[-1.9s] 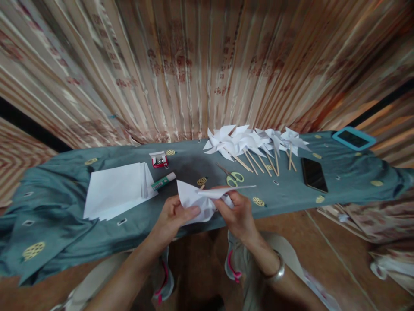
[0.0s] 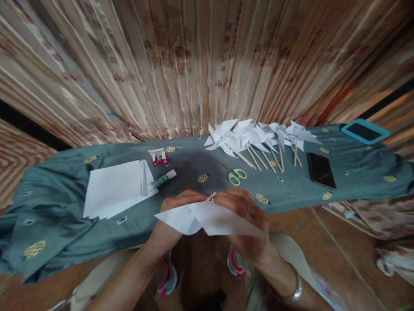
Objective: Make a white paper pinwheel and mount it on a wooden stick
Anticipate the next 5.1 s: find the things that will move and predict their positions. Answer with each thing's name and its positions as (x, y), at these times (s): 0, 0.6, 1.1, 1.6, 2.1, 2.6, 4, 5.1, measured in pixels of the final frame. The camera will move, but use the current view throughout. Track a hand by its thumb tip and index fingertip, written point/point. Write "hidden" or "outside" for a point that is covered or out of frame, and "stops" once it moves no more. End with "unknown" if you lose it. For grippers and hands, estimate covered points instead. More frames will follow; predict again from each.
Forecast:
white paper pinwheel: (204, 218) (201, 198) (196, 203) (189, 216) stops
thin wooden stick: (211, 198) hidden hidden (171, 286) (180, 280) (180, 278) (183, 275) (182, 272)
left hand: (205, 208)/(207, 203) (197, 208)/(202, 209) (194, 215)/(194, 221) (197, 235)/(196, 232) (193, 233)/(192, 241) (192, 230)/(193, 239) (194, 232)/(195, 234) (193, 231)/(194, 234)
right hand: (220, 210)/(212, 203) (205, 197)/(204, 197) (199, 202)/(198, 200) (194, 213)/(195, 213) (194, 214)/(195, 216) (196, 214)/(195, 214) (197, 213)/(195, 211) (196, 214)/(197, 212)

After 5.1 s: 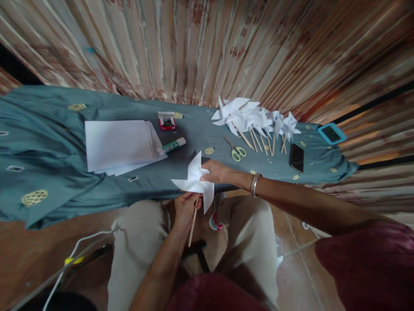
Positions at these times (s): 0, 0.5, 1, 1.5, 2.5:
white paper pinwheel: (197, 181) (197, 181) (198, 177) (200, 172) (209, 140)
thin wooden stick: (193, 220) (195, 221) (199, 215) (202, 205) (209, 172)
left hand: (203, 191)/(202, 194) (204, 191)/(203, 195) (208, 189)/(203, 190) (208, 183)/(198, 173) (216, 148)/(205, 141)
right hand: (201, 180)/(201, 178) (203, 179)/(202, 179) (204, 173)/(202, 157) (207, 165)/(204, 149) (223, 156)/(225, 149)

